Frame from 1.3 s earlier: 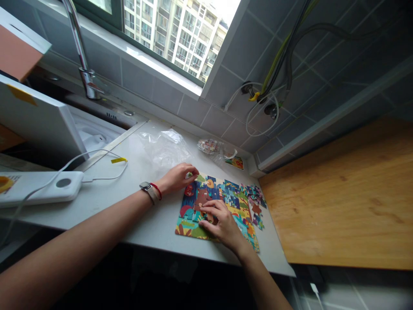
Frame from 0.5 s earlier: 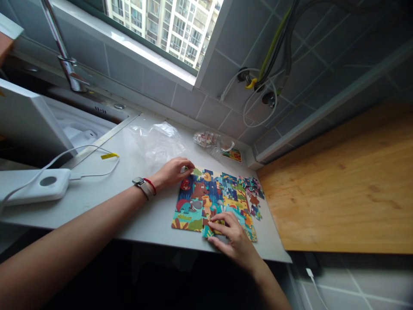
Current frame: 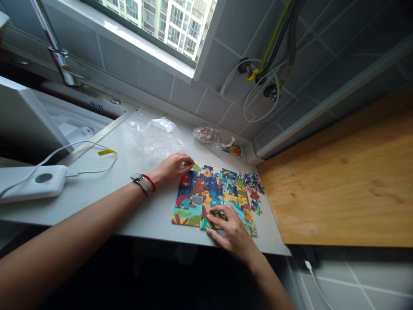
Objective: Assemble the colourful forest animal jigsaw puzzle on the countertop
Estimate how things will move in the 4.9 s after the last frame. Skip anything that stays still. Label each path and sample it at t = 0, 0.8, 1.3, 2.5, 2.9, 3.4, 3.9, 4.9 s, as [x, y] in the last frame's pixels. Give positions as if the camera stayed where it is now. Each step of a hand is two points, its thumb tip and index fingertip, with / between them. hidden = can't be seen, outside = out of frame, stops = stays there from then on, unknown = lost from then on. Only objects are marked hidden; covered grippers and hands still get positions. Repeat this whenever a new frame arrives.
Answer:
purple puzzle piece with dark straight edge: hidden hidden hidden hidden hidden hidden [263, 180] [261, 191]
left hand: [191, 166]/[193, 167] [191, 165]/[193, 166] [191, 160]/[192, 164] [192, 159]/[188, 166] [193, 155]/[189, 162] stops
right hand: [210, 229]/[205, 217] [216, 228]/[214, 219] [217, 227]/[215, 226] [219, 229]/[214, 220] [255, 188]/[255, 180] [248, 179]/[252, 175] [255, 178]/[260, 178] [252, 193]/[254, 183]

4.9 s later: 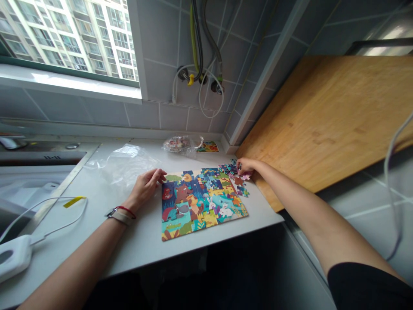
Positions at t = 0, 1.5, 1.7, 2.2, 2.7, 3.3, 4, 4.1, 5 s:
purple puzzle piece with dark straight edge: [243, 175] [176, 177] [172, 177] [175, 177] [176, 177] [172, 174] [173, 173] [172, 174] [172, 180]
pinkish purple puzzle piece: [246, 177] [185, 184] [196, 176] [186, 178] stops
left hand: [163, 169]/[166, 177] [172, 178]/[169, 185] [169, 175]/[164, 184] [172, 177]/[169, 185] [173, 179]/[169, 182] [171, 177]/[163, 180] [172, 177]/[164, 180] [172, 176]/[165, 179] [175, 181]/[171, 177]
right hand: [236, 180]/[236, 170] [178, 178]/[181, 175] [192, 168]/[193, 166] [174, 186]/[182, 173] [174, 185]/[179, 175] [188, 170]/[191, 171] [185, 173]/[189, 172] [185, 172]/[188, 171] [188, 171]/[188, 165]

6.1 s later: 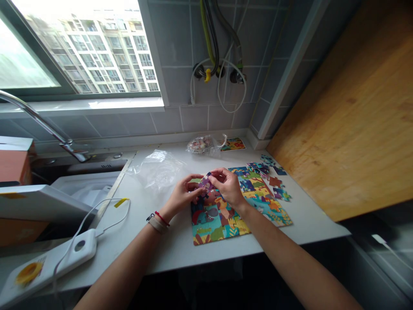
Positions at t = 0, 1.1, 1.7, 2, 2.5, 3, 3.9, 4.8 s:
purple puzzle piece with dark straight edge: [201, 187] [191, 182] [189, 184] stops
pinkish purple puzzle piece: [208, 181] [234, 158] [250, 179] [248, 179] [251, 181] [257, 184] [261, 181] [249, 178]
left hand: [207, 189]/[204, 179] [197, 180]/[197, 177] [195, 183]/[196, 183] stops
right hand: [209, 176]/[211, 174] [238, 158]/[237, 153] [247, 179]/[246, 175] [247, 178]/[249, 177] [245, 191]/[242, 179] [254, 191]/[249, 182] [253, 188]/[249, 180] [245, 179]/[246, 178]

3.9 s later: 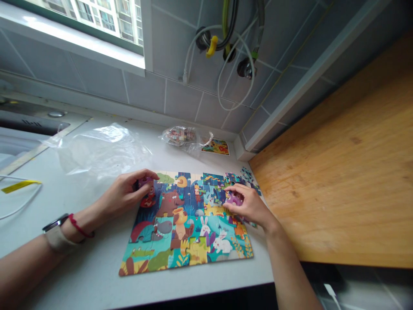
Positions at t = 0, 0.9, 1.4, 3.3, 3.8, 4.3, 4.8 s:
purple puzzle piece with dark straight edge: [145, 183] [145, 183] [146, 182] hidden [233, 192] stops
pinkish purple puzzle piece: [235, 198] [223, 191] [221, 190] [223, 193] stops
left hand: [153, 184]/[155, 182] [153, 184]/[156, 182] [155, 183]/[158, 177] [211, 197]/[210, 198] [219, 223]/[222, 199] stops
right hand: [223, 205]/[223, 193] [218, 191]/[219, 190] [218, 190]/[217, 186] unknown

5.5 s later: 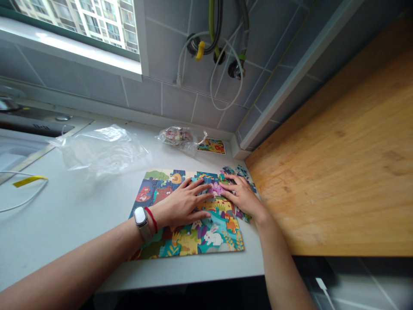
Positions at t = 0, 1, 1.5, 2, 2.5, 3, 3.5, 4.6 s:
left hand: [212, 218]/[216, 197] [211, 217]/[215, 197] [211, 216]/[215, 197] [210, 217]/[215, 197] [211, 217]/[215, 197] [208, 207]/[208, 190] [207, 210]/[209, 191] [187, 185]/[197, 183]
right hand: [221, 191]/[218, 184] [225, 194]/[225, 187] [230, 184]/[223, 182] [225, 199]/[221, 186] [222, 193]/[218, 188] [222, 195]/[218, 186] [226, 196]/[223, 185] [227, 195]/[223, 185]

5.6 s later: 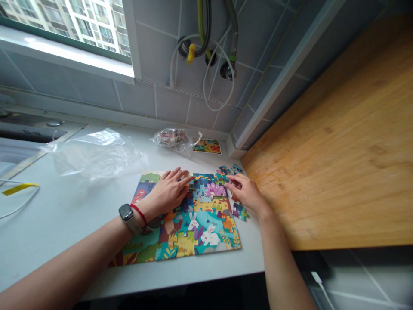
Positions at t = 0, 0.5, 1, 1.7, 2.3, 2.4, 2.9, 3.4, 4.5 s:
dark navy puzzle piece: hidden [236, 178] [233, 180] [236, 177] [220, 188] [219, 185] [208, 177] [180, 176] [164, 181]
left hand: [186, 187]/[194, 178] [197, 198]/[202, 200] [205, 233]/[194, 238] [136, 246]/[143, 247] [223, 182]/[219, 179] [226, 185]/[222, 179] [217, 173]/[203, 170] [185, 172]/[176, 169] [164, 180]/[169, 184]
right hand: [227, 184]/[226, 179] [240, 171]/[237, 176] [225, 181]/[227, 174] [226, 177]/[228, 169] [212, 193]/[215, 172] [211, 193]/[218, 169] [235, 172]/[234, 163] [228, 183]/[229, 173] [229, 173]/[228, 172]

